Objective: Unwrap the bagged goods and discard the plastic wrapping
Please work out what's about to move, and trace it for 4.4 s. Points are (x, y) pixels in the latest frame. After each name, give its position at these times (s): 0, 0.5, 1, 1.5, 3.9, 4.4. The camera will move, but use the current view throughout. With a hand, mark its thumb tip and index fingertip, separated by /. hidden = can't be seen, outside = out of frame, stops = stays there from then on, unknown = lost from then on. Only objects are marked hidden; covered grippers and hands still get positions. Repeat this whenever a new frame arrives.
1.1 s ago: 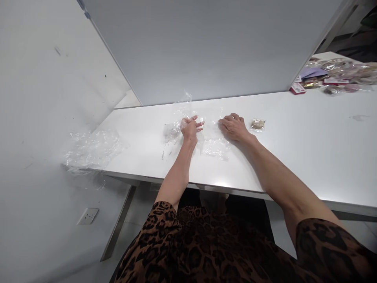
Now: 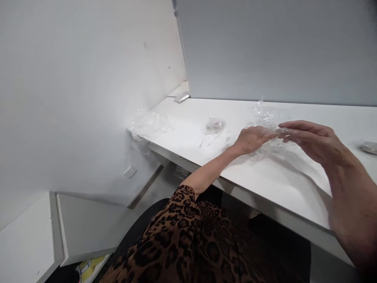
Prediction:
pink items in clear packets: (215, 125) (215, 125) (215, 125) (215, 125) (215, 125) (241, 133)
clear plastic wrap: (266, 126) (161, 110) (154, 124) hidden hidden hidden
clear plastic wrap: (215, 125) (215, 125) (215, 125) (215, 125) (238, 137) (246, 136)
left hand: (282, 134)/(275, 138) (156, 104)/(156, 99) (156, 127)/(149, 123) (204, 121)/(200, 121) (200, 110)/(200, 110) (243, 139)/(246, 127)

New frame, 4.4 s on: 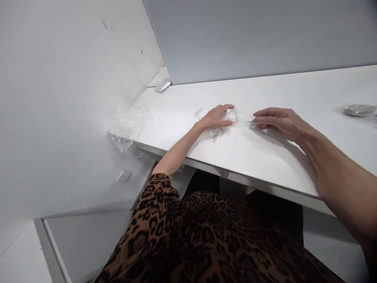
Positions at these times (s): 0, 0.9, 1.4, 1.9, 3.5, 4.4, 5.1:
pink items in clear packets: (230, 117) (258, 118) (243, 116) (255, 109) (230, 111) (252, 111) (257, 122)
clear plastic wrap: (236, 119) (262, 112) (243, 115) (261, 89) (231, 112) (252, 117) (243, 126)
left hand: (233, 124)/(234, 110) (249, 103)/(245, 104) (230, 97)/(236, 97) (251, 103)/(252, 100) (215, 98)/(234, 96) (244, 112)/(244, 105) (225, 95)/(233, 94)
right hand: (254, 121)/(255, 116) (293, 84)/(297, 88) (258, 112)/(267, 106) (264, 106)/(273, 100) (245, 136)/(245, 134) (260, 108)/(268, 105) (280, 111)/(289, 99)

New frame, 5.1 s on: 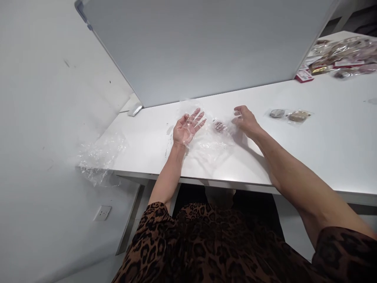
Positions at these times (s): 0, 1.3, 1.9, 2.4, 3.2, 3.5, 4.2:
clear plastic wrap: (207, 138) (164, 93) (109, 151) (112, 154) hidden hidden hidden
crumpled heap of clear plastic: (101, 157) (101, 157) (101, 157) (101, 157) (108, 156) (154, 153) (186, 146)
left hand: (185, 116)/(190, 115) (96, 94)/(109, 90) (82, 159)/(86, 158) (117, 146)/(96, 138) (112, 158)/(115, 147) (156, 152)/(158, 142) (158, 149)/(184, 140)

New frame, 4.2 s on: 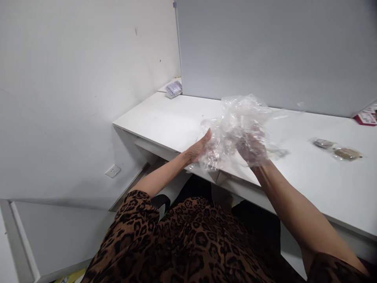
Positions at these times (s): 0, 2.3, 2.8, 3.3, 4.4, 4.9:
gold item in clear packet: (348, 154) (348, 154) (348, 154) (348, 154) (347, 160) outside
silver item in clear packet: (322, 144) (322, 144) (322, 144) (322, 144) (370, 140) outside
pink items in clear packets: (253, 138) (253, 138) (253, 138) (253, 138) (262, 129) (266, 128)
crumpled heap of clear plastic: (237, 134) (168, 76) stops
stack of purple sachets: (174, 89) (176, 95) (205, 110) hidden (234, 114) (234, 114)
wrapped silver sachet pack: hidden (178, 101) (207, 121) hidden (231, 128) (231, 128)
large clear plastic wrap: (174, 89) (176, 95) (205, 110) hidden (234, 114) (234, 114)
left hand: (210, 127)/(227, 131) (177, 100)/(172, 98) (204, 118)/(200, 115) unknown

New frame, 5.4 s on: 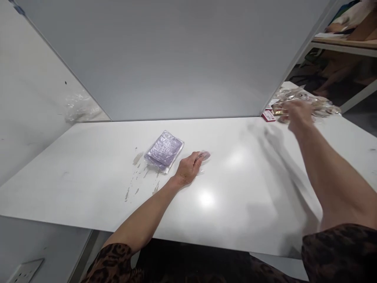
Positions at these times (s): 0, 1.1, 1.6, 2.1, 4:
pink items in clear packets: (203, 156) (202, 168) (301, 153) (295, 104) hidden
stack of purple sachets: (164, 150) (164, 150) (164, 150) (164, 150) (196, 167)
large clear plastic wrap: (164, 150) (164, 150) (164, 150) (164, 150) (207, 154)
left hand: (203, 158)/(205, 158) (191, 145)/(190, 148) (192, 145)/(199, 149) (200, 152)/(204, 154) (195, 151)/(198, 160)

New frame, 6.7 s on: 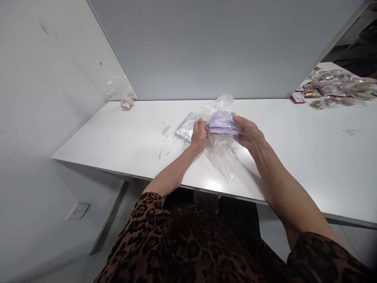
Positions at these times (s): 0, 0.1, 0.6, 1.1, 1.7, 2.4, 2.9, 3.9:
stack of purple sachets: (223, 124) (224, 124) (215, 133) (222, 135) (230, 138) (235, 136) stops
large clear plastic wrap: (221, 135) (221, 135) (213, 123) (216, 131) (212, 135) (211, 122) (252, 120) (286, 19)
left hand: (204, 115)/(206, 120) (207, 115)/(206, 118) (189, 109)/(202, 111) (186, 114)/(203, 103) (182, 114)/(197, 101) (179, 102)/(194, 94) (210, 117)/(205, 112) (240, 151)/(207, 115)
right hand: (230, 115)/(232, 116) (228, 118)/(232, 114) (223, 120)/(226, 113) unknown

